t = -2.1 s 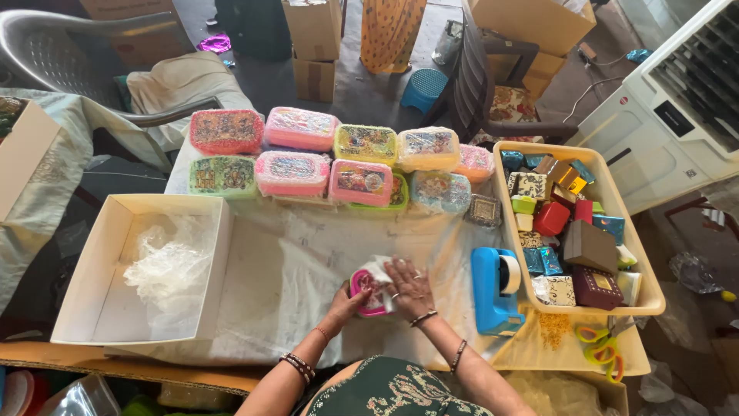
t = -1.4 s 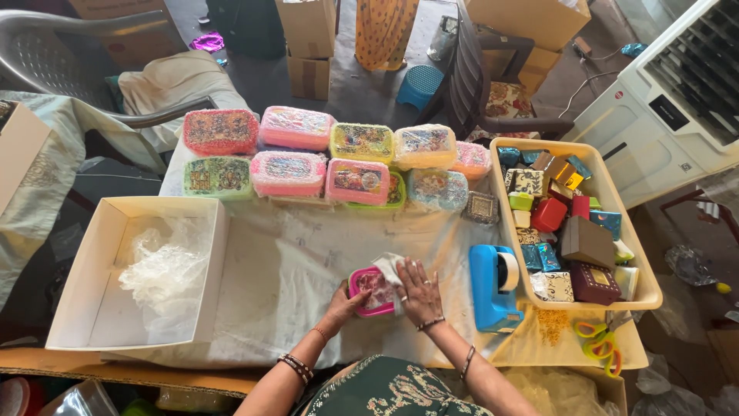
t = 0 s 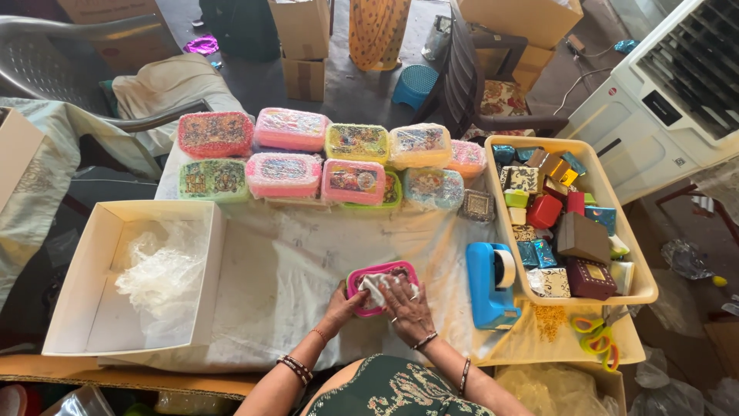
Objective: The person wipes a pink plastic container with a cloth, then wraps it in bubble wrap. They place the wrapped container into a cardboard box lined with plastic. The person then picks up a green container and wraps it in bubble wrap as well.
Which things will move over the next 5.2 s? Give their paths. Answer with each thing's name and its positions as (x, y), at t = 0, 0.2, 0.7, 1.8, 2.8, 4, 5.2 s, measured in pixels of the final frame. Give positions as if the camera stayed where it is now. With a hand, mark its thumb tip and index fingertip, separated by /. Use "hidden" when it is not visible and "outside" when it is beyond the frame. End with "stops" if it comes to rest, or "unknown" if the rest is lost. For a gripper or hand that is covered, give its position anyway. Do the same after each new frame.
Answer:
white wiping cloth: (380, 288) (391, 271) (345, 287) (350, 284) (387, 273) (378, 293) (401, 272)
right hand: (384, 309)/(379, 284) (398, 285)/(396, 262) (353, 298)/(343, 278) (368, 294)/(360, 271) (394, 293)/(394, 267) (379, 318)/(373, 290) (401, 291)/(410, 263)

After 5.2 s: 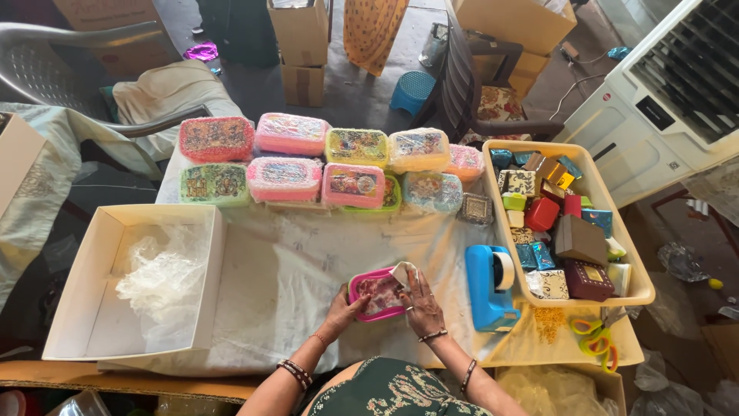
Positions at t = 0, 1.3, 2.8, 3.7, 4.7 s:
white wiping cloth: (403, 276) (351, 297) (365, 273) (407, 288) (351, 280)
right hand: (402, 295)/(411, 267) (361, 315)/(363, 286) (369, 288)/(360, 267) (404, 306)/(419, 286) (361, 304)/(361, 276)

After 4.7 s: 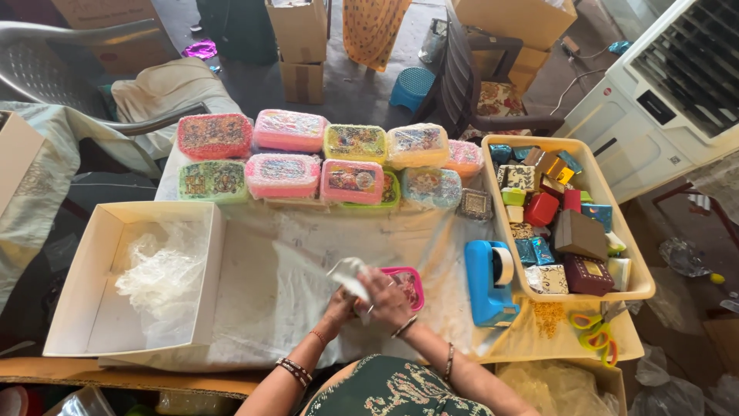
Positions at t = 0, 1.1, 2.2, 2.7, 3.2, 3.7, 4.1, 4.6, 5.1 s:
white wiping cloth: (351, 277) (391, 271) (418, 270) (373, 271) (371, 281) (382, 257) (364, 264) (370, 290) (386, 262)
right hand: (361, 301)/(361, 274) (393, 296)/(396, 267) (428, 294)/(424, 266) (381, 293)/(382, 265) (375, 307)/(375, 279) (385, 279)/(389, 253) (372, 283)/(370, 257) (375, 318)/(379, 285) (384, 289)/(394, 259)

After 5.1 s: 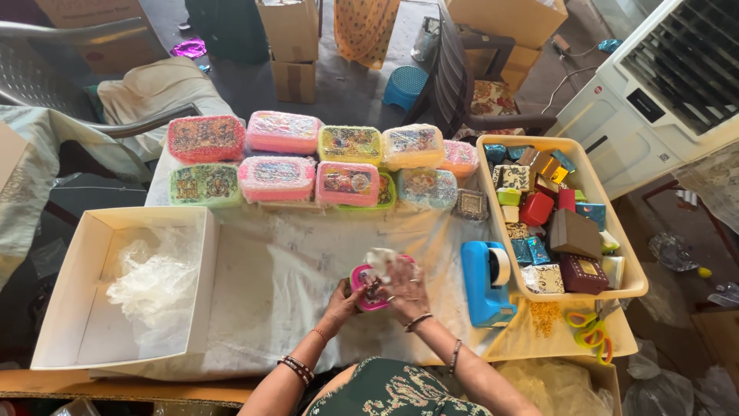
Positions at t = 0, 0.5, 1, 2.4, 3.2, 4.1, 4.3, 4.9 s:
white wiping cloth: (382, 263) (386, 254) (381, 292) (378, 294) (371, 268) (395, 271) (418, 259) (437, 274)
left hand: (363, 285)/(360, 280) (362, 284)/(359, 280) (362, 285)/(359, 279) (362, 285)/(359, 278) (362, 284)/(358, 279) (362, 284)/(358, 278) (360, 284)/(356, 277) (362, 275)/(350, 249)
right hand: (380, 290)/(390, 260) (388, 275)/(392, 249) (380, 323)/(383, 288) (379, 324)/(383, 290) (376, 291)/(374, 261) (404, 287)/(398, 267) (426, 276)/(425, 257) (420, 306)/(423, 283)

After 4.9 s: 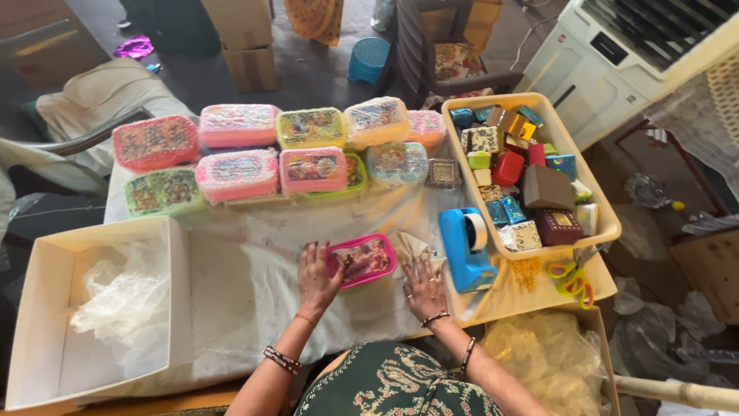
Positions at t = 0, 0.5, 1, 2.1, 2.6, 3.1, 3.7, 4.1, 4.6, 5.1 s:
pink plastic container with picture lid: (360, 261) (366, 261) (399, 252) stops
white wiping cloth: (418, 253) (416, 256) (434, 250) stops
clear bubble wrap piece: hidden hidden hidden hidden hidden hidden (501, 364) (572, 319) (529, 306) (503, 277)
left hand: (342, 265)/(326, 240) (370, 282)/(360, 250) (381, 283)/(365, 257) (372, 263)/(358, 239) (380, 272)/(363, 250) (375, 276)/(360, 251) (376, 277)/(360, 253) (383, 271)/(366, 245) (499, 277)/(478, 252) (480, 263)/(482, 260)
right hand: (405, 287)/(405, 264) (408, 288)/(407, 266) (472, 318)/(474, 317) (502, 355)/(499, 358) (513, 342)/(509, 339) (502, 380)/(506, 376) (492, 383)/(501, 379) (626, 308)/(611, 306) (560, 304)/(550, 295) (558, 260)/(549, 242)

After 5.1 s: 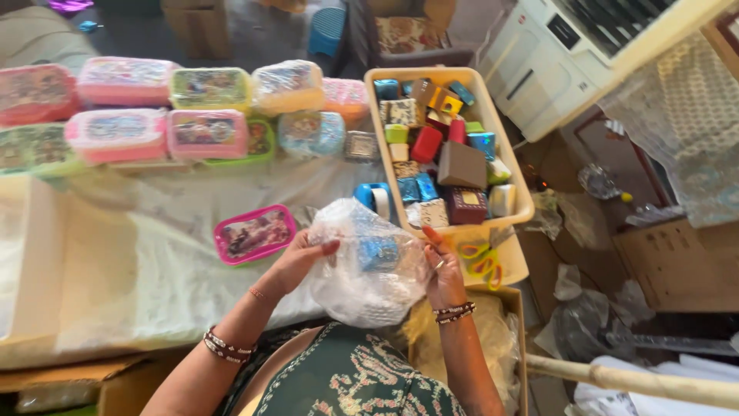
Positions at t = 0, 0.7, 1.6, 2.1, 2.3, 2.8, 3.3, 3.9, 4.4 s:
clear bubble wrap piece: (367, 263) (280, 271) (280, 248) (275, 242) (297, 238) (297, 234) (301, 213) (256, 198) (256, 239)
left hand: (338, 249)/(345, 245) (227, 253)/(236, 237) (224, 234)/(227, 225) (227, 224)/(240, 215) (270, 250)/(278, 228) (274, 235)/(273, 244) (249, 220)/(252, 196) (256, 220)/(254, 188) (239, 218)/(213, 197)
right hand: (429, 248)/(426, 229) (330, 247)/(326, 249) (331, 215)/(332, 229) (325, 240)/(320, 240) (338, 217)/(331, 214) (331, 216)/(326, 222) (360, 199)/(360, 195) (318, 212)/(314, 199) (314, 203)/(314, 190)

